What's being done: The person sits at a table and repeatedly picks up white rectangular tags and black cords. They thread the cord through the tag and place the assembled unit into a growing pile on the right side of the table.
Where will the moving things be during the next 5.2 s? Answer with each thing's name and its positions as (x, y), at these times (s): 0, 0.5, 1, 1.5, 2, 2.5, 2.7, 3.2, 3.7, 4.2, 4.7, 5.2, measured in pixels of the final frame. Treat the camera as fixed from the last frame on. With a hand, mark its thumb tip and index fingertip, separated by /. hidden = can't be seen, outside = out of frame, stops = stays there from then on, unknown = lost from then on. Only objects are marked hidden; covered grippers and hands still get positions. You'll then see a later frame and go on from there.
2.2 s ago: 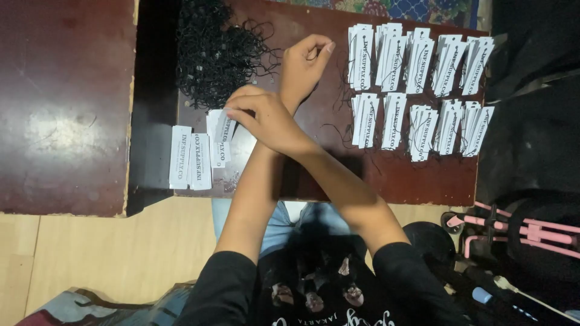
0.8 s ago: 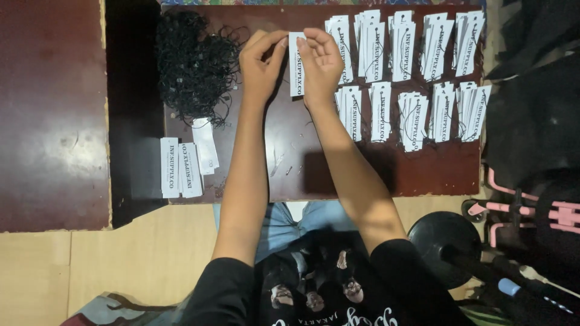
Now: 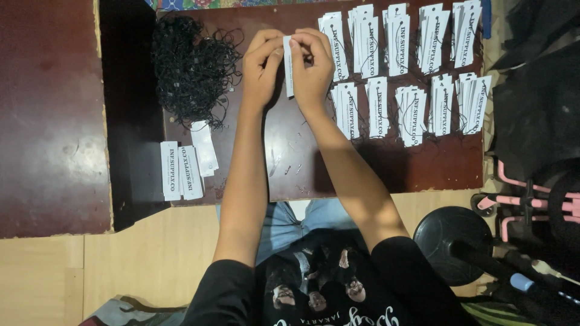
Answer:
white printed tag: (288, 66) (260, 39) (255, 47) (325, 89) (373, 107) (371, 104) (373, 102) (372, 101) (371, 99) (371, 101) (370, 103) (369, 111)
black cord: (284, 42) (244, 53) (245, 43) hidden hidden hidden hidden hidden hidden hidden hidden hidden
left hand: (279, 50)/(294, 45) (233, 34)/(237, 28) (234, 33)/(239, 31) (234, 31)/(255, 33) (242, 30)/(261, 32) stops
right hand: (295, 41)/(291, 39) (259, 114)/(256, 111) (259, 65)/(269, 51) (320, 90)/(327, 79) (371, 125)/(382, 118) (365, 110)/(372, 98) (367, 109)/(377, 96) (369, 97)/(383, 86) (366, 90)/(372, 78) (365, 95)/(372, 87) (363, 96)/(370, 89) (367, 99)/(372, 87)

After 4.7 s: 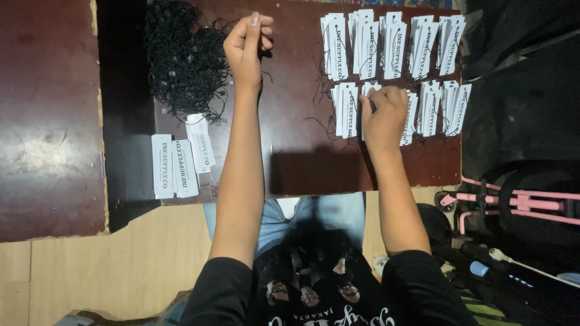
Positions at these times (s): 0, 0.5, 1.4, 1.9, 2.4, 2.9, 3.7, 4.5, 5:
black cord: hidden hidden (249, 62) (275, 43) (278, 46) (300, 39) (290, 27) (286, 29) (282, 23)
left hand: (255, 18)/(272, 22) (255, 19)/(272, 23) (219, 25)/(243, 39) (271, 33)/(265, 60) (224, 30)/(244, 37) (255, 29)/(250, 1) (285, 50)/(291, 43) (290, 44)/(293, 51) (286, 39)/(291, 42)
right hand: (362, 96)/(369, 90) (370, 99)/(375, 88) (255, 67)/(251, 65) (286, 45)/(280, 43) (316, 44)/(311, 39) (301, 43)/(298, 36) (256, 58)/(252, 56) (214, 147)/(219, 154) (208, 147)/(209, 137)

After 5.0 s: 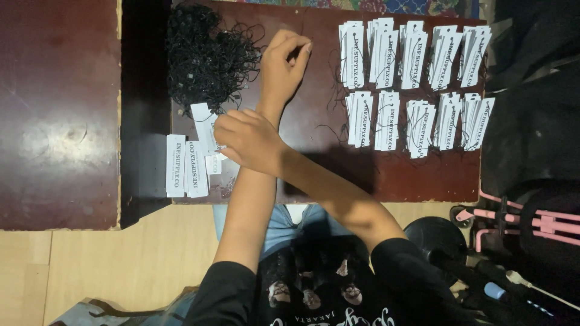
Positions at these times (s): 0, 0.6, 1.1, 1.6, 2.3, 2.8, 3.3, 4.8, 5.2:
white printed tag: (220, 138) (315, 38) (310, 33) (319, 50) (324, 49) (299, 40) (301, 135) (284, 42) (281, 43)
black cord: (304, 29) (301, 29) (308, 24) (310, 27) (312, 37) (290, 50) (302, 80) (271, 35) (267, 35)
left hand: (307, 45)/(312, 48) (299, 35)/(302, 29) (303, 38)/(309, 32) (308, 45)/(314, 41) (310, 45)/(321, 49) (277, 29)/(280, 34) (299, 41)/(315, 59) (277, 33)/(267, 30) (272, 32)/(262, 31)
right hand: (223, 149)/(225, 140) (325, 50)/(320, 50) (305, 45)/(309, 39) (319, 51)/(309, 32) (323, 44)/(317, 43) (311, 85)/(301, 84) (318, 67)/(312, 65) (281, 64)/(288, 44) (286, 64)/(287, 47)

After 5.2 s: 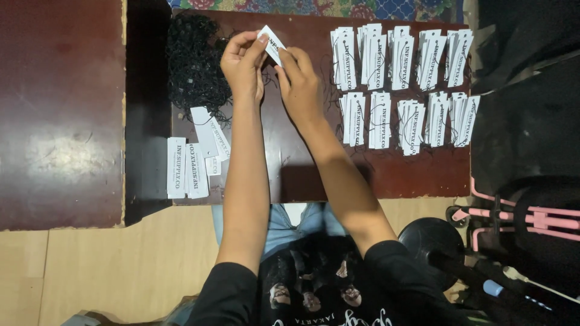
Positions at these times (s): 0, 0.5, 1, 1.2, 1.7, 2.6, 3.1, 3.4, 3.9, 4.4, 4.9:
white printed tag: (274, 47) (365, 95) (406, 126) (411, 119) (408, 127) stops
white printed tag: (205, 132) (205, 132) (205, 132) (205, 132) (205, 132) (205, 132) (205, 132) (205, 132) (199, 134) (219, 111) (302, 72)
black cord: hidden hidden hidden hidden hidden (295, 57) (273, 69) (272, 77) (283, 57) (287, 50) (300, 53)
left hand: (265, 37)/(256, 36) (239, 27)/(251, 25) (238, 27)/(251, 25) (237, 27)/(251, 24) (191, 34)/(216, 19) (291, 46)/(280, 75) (208, 37)/(218, 38) (245, 33)/(258, 31) (277, 47)/(285, 54) (286, 47)/(288, 48) (293, 56)/(302, 54)
right hand: (280, 67)/(280, 51) (353, 102)/(366, 94) (394, 137)/(403, 130) (377, 131)/(388, 125) (314, 106)/(316, 97) (297, 63)/(294, 64) (290, 76)/(287, 77) (286, 67)/(288, 63) (207, 154)/(202, 136) (237, 106)/(233, 115) (313, 56)/(313, 38)

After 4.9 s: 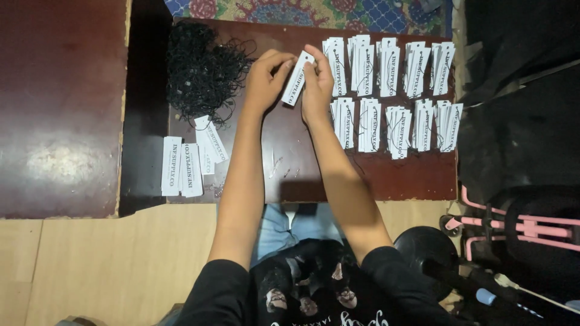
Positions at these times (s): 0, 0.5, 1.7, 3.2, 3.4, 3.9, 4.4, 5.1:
white printed tag: (297, 78) (294, 83) (287, 97) (352, 126) (350, 127) (347, 122) stops
left hand: (289, 62)/(297, 60) (292, 62)/(301, 62) (295, 65)/(293, 82) (258, 39)/(275, 42) (255, 39)/(272, 40) (246, 37)/(265, 38) (237, 37)/(257, 38) (224, 39)/(240, 41)
right hand: (308, 63)/(308, 47) (299, 66)/(299, 54) (305, 69)/(302, 72) (349, 139)/(361, 133) (345, 140)/(357, 131) (346, 132)/(352, 130) (336, 126)/(350, 121) (296, 106)/(296, 98)

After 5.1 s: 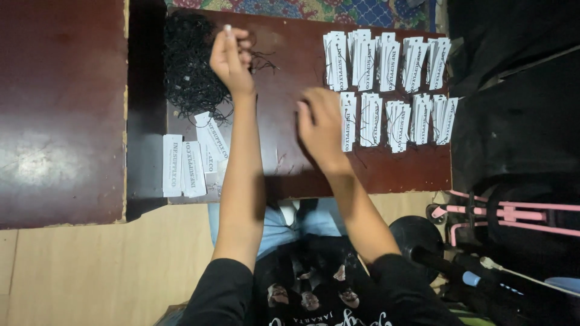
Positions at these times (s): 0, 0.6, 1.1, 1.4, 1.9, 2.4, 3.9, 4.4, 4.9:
white printed tag: (213, 137) (213, 137) (213, 137) (213, 137) (213, 137) (213, 137) (213, 137) (205, 138) (241, 72)
black cord: (258, 60) (257, 64) (274, 55) (268, 60) (282, 54) (272, 60) (290, 55) (285, 52) hidden
left hand: (228, 34)/(243, 36) (234, 35)/(254, 49) (260, 35)/(270, 44) (236, 38)/(243, 35) (272, 42)/(272, 70) (250, 37)/(256, 36) (289, 54)/(290, 58) (285, 51)/(285, 59) (287, 51)/(284, 61)
right hand: (303, 103)/(302, 95) (264, 66)/(265, 67) (282, 59)/(281, 59) (288, 58)/(284, 55) (289, 56)/(291, 46) (285, 67)/(281, 62) (219, 124)/(212, 124) (222, 156)/(217, 141) (268, 70)/(265, 74)

